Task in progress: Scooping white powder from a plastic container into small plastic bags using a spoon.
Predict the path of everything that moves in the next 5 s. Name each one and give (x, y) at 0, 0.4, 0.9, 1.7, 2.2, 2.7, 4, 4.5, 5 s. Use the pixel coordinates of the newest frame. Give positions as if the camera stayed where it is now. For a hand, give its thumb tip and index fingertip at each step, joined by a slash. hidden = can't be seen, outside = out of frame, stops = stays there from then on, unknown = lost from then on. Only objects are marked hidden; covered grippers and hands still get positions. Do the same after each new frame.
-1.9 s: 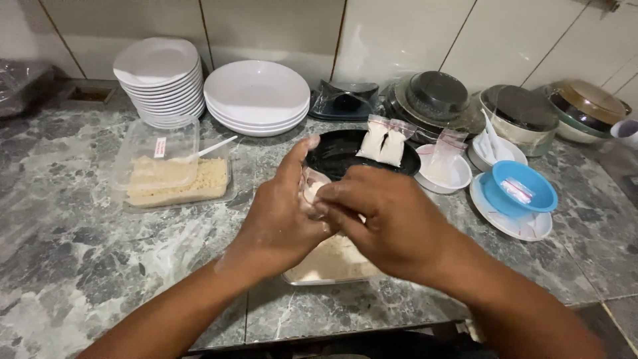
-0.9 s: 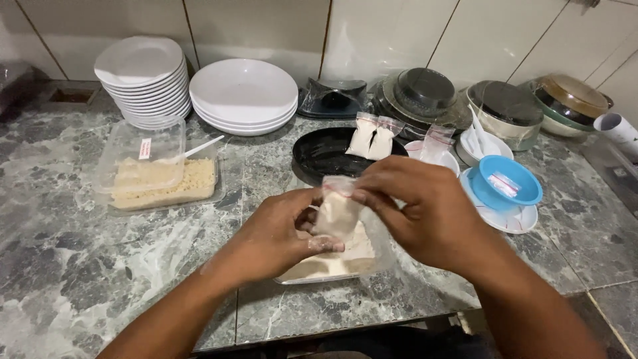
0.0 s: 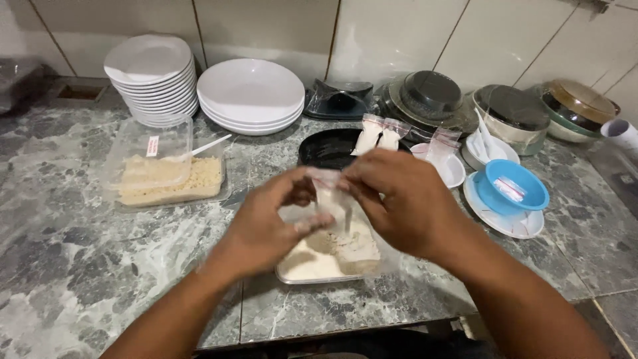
small zip bag of white powder: (331, 197) (295, 167) (327, 137) (330, 137) (333, 130) stops
left hand: (330, 223)/(325, 185) (279, 158)/(284, 138) (285, 166)/(281, 146) (298, 182)/(296, 170) (310, 195)/(305, 167) (354, 214)/(315, 136) (347, 196)/(391, 159) (353, 175)/(387, 178) (338, 234)/(391, 160)
right hand: (346, 190)/(341, 184) (303, 144)/(307, 151) (340, 117)/(342, 124) (335, 118)/(335, 113) (350, 203)/(344, 191) (357, 203)/(363, 220) (332, 199)/(337, 133) (362, 214)/(352, 150) (359, 187)/(358, 131)

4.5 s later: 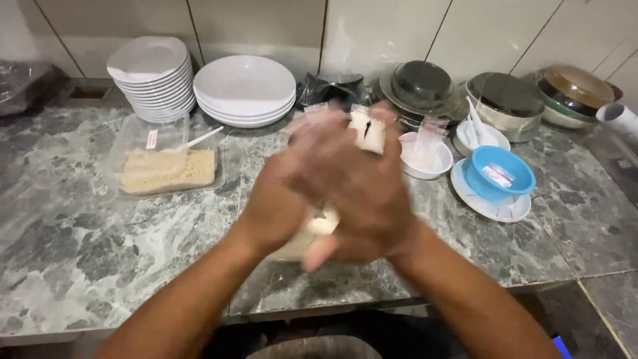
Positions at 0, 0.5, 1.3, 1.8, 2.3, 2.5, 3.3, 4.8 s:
small zip bag of white powder: (318, 122) (318, 122) (318, 122) (318, 122) (318, 122) (319, 126) (309, 117) (248, 174)
left hand: (315, 158)/(352, 162) (282, 205)/(347, 143) (207, 139)/(304, 118) (223, 101)/(263, 37) (274, 182)/(298, 153) (252, 171)/(268, 135) (254, 154)/(253, 136) (266, 176)/(260, 175)
right hand: (334, 197)/(323, 137) (326, 171)/(328, 119) (304, 162)/(309, 100) (270, 159)/(275, 90) (335, 165)/(309, 126) (328, 112)/(316, 102) (309, 113)/(329, 110) (256, 167)/(261, 141)

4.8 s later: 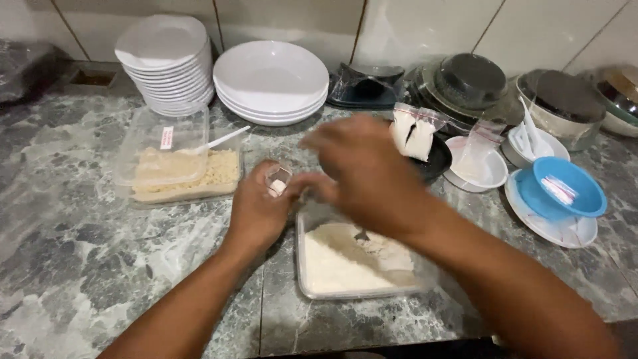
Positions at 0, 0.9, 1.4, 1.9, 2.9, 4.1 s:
small zip bag of white powder: (277, 183) (285, 188) (288, 193) (305, 218) (309, 227) (309, 224)
metal spoon: (362, 232) (369, 208) (365, 216) (370, 221) (376, 218) (374, 229)
left hand: (299, 187)/(293, 186) (311, 187)/(294, 185) (315, 191)/(299, 188) (318, 214)/(309, 209) (321, 231)/(312, 221) (317, 229)/(306, 221)
right hand: (296, 183)/(301, 149) (385, 209)/(378, 195) (381, 213)/(372, 201) (380, 207)/(365, 197) (392, 196)/(380, 182) (383, 216)/(370, 206)

